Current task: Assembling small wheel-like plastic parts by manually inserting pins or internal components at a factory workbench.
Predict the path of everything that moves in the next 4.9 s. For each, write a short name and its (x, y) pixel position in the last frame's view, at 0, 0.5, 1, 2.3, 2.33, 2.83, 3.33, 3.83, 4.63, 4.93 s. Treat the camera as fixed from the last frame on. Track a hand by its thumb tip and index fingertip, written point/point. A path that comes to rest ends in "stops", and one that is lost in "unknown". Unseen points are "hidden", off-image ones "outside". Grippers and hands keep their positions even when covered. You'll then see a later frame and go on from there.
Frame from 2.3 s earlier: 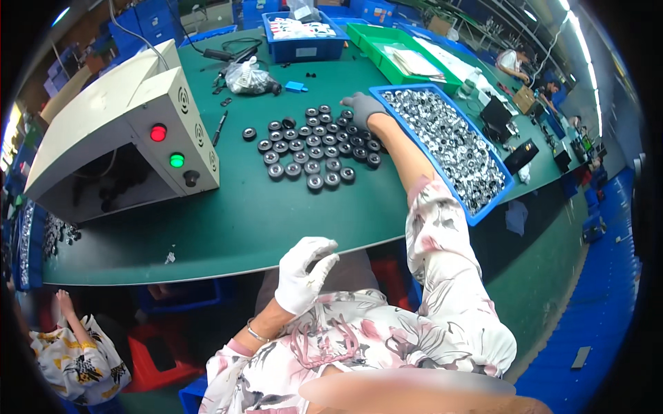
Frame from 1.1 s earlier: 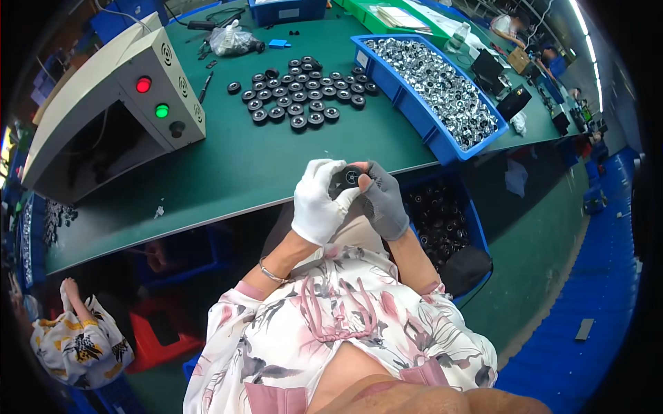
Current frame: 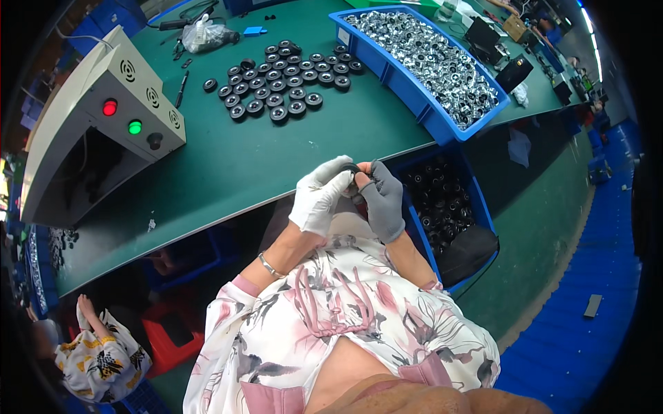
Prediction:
black wheel with chrome hub: (351, 175) (375, 183) hidden hidden hidden hidden hidden hidden hidden hidden
black wheel with chrome hub: (340, 50) (340, 50) (340, 50) (302, 100) (304, 102) (320, 124) (321, 132) (322, 139) stops
left hand: (348, 176)/(348, 161) (368, 188)/(365, 166) (342, 183)/(344, 166) (312, 155)/(313, 140) (312, 156)/(314, 141) (316, 167)/(320, 158) (302, 155)/(311, 151) (317, 139)/(328, 140) (309, 132)/(329, 135) (314, 136)/(325, 137)
right hand: (359, 174)/(351, 172) (384, 184)/(381, 179) (377, 86)/(368, 76) (315, 93)/(294, 92) (317, 94)/(296, 94) (336, 108)/(308, 117) (331, 120)/(314, 123) (319, 152)/(314, 130) (318, 153)/(319, 127) (337, 136)/(326, 132)

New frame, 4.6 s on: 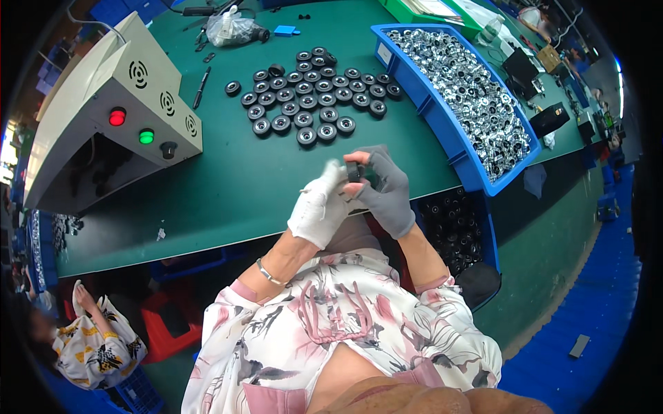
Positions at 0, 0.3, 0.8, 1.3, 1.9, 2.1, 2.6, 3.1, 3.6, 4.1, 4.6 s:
black wheel with chrome hub: (353, 172) (356, 174) (372, 184) hidden hidden hidden hidden hidden hidden hidden hidden
black wheel with chrome hub: (329, 59) (329, 59) (329, 59) (329, 59) (332, 56) (337, 49) (337, 169) (348, 192) (352, 199) (348, 200) (355, 204)
left hand: (338, 165)/(359, 168) (343, 170)/(354, 170) (362, 181)/(369, 186) (308, 255)/(389, 270) (161, 333)/(220, 382) (207, 270)/(291, 257) (316, 160)/(343, 172) (331, 180)/(350, 185) (332, 180)/(354, 182) (329, 179)/(352, 182) (337, 183)/(366, 194)
right hand: (345, 188)/(349, 159) (367, 174)/(355, 165) (380, 186)/(372, 186) (473, 219)/(478, 210) (321, 57)/(337, 55) (328, 60)/(336, 52) (338, 180)/(334, 156) (342, 206)/(349, 182) (343, 211)/(352, 192) (341, 217)/(348, 187) (346, 221)/(356, 193)

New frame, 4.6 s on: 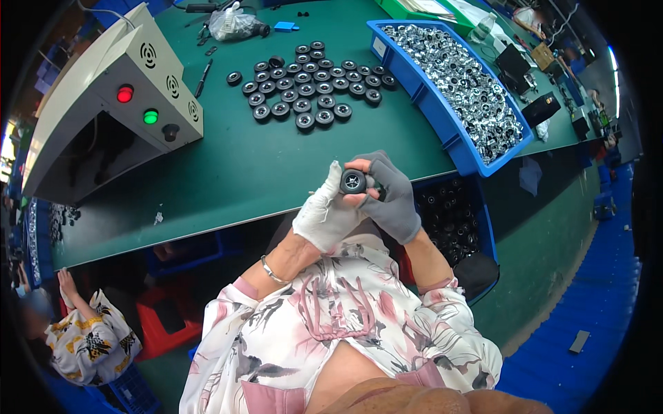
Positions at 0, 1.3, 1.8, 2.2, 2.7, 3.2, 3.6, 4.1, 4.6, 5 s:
black wheel with chrome hub: (352, 182) (354, 185) (367, 173) (366, 180) (446, 194) hidden hidden hidden hidden hidden
black wheel with chrome hub: (317, 47) (317, 47) (317, 47) (317, 47) (317, 47) (317, 47) (330, 47) (347, 147) (357, 176) (363, 182)
left hand: (334, 162)/(362, 174) (328, 170)/(346, 169) (352, 174)/(360, 172) (353, 178)/(361, 179) (347, 179)/(358, 178) (325, 173)/(330, 165) (331, 180)/(335, 169) (349, 168)/(335, 127) (368, 192)/(360, 159) (360, 193)/(348, 170)
right hand: (344, 200)/(352, 172) (336, 199)/(345, 172) (375, 175)/(362, 164) (377, 173)/(364, 174) (452, 197)/(449, 192) (360, 73)/(349, 60) (334, 52)/(323, 44) (366, 129)/(333, 143) (372, 166)/(342, 169) (384, 170)/(356, 162)

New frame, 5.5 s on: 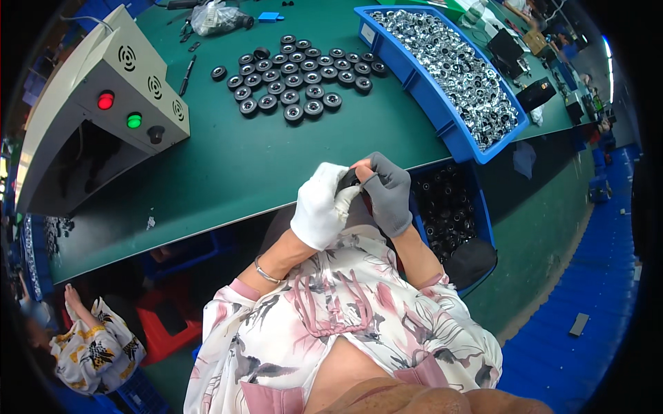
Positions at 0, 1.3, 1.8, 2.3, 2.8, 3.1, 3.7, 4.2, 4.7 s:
black wheel with chrome hub: (288, 40) (314, 38) (342, 143) (348, 163) (408, 192) (453, 202) hidden hidden hidden
black wheel with chrome hub: (261, 53) (261, 53) (261, 53) (261, 53) (261, 53) (261, 53) (261, 53) (276, 103) (315, 146)
left hand: (357, 188)/(350, 171) (322, 169)/(319, 154) (350, 158)/(336, 119) (356, 179)/(347, 147) (371, 199)/(357, 154) (345, 186)/(339, 152) (295, 163)/(288, 142) (279, 142)/(289, 132) (300, 148)/(315, 142)
right hand: (361, 170)/(355, 173) (305, 47)/(306, 38) (356, 129)/(325, 132) (362, 154)/(332, 160) (423, 185)/(398, 177) (455, 199)/(452, 192) (291, 59)/(296, 51) (276, 92)/(268, 94) (317, 164)/(305, 134)

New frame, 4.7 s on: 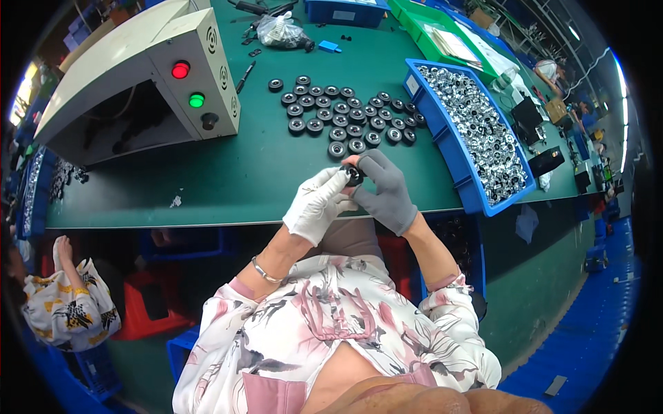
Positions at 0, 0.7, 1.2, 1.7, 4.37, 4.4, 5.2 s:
black wheel with chrome hub: (351, 175) (351, 200) (341, 193) (356, 201) (346, 171) (347, 171) (347, 161)
left hand: (340, 174)/(353, 171) (347, 194)/(357, 193) (350, 211)/(342, 174) (363, 218)/(358, 185) (346, 177)/(346, 172) (346, 177)/(345, 171) (346, 163)/(344, 160)
right hand: (350, 191)/(347, 163) (350, 209)/(348, 187) (350, 189)/(336, 180) (370, 189)/(343, 192) (356, 178)/(358, 161) (356, 178)/(358, 161) (359, 168)/(360, 154)

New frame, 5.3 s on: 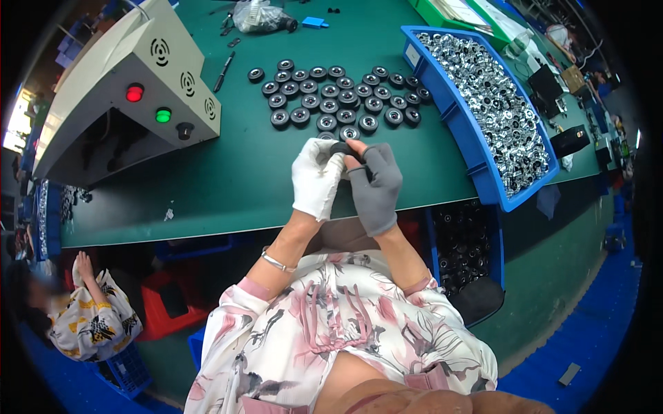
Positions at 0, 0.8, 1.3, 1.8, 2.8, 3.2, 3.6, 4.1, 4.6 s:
black wheel with chrome hub: (342, 150) (338, 156) (345, 152) (347, 151) (349, 156) (342, 161) (346, 170) stops
small chrome wheel hub: hidden hidden hidden hidden (359, 152) (351, 166) (358, 170) (362, 176) (351, 178)
left hand: (341, 150)/(339, 146) (338, 160)/(334, 153) (343, 153)/(338, 151) (342, 152)/(341, 147) (348, 163)/(343, 139) (342, 168)/(342, 153) (337, 168)/(348, 161) (335, 167)/(349, 165) (347, 179)/(354, 169)
right hand: (352, 158)/(353, 142) (345, 163)/(350, 155) (349, 159)/(356, 152) (350, 158)/(357, 152) (361, 156)/(353, 148) (347, 177)/(353, 158) (358, 176)/(360, 164) (370, 174)/(366, 164) (354, 179)/(364, 159)

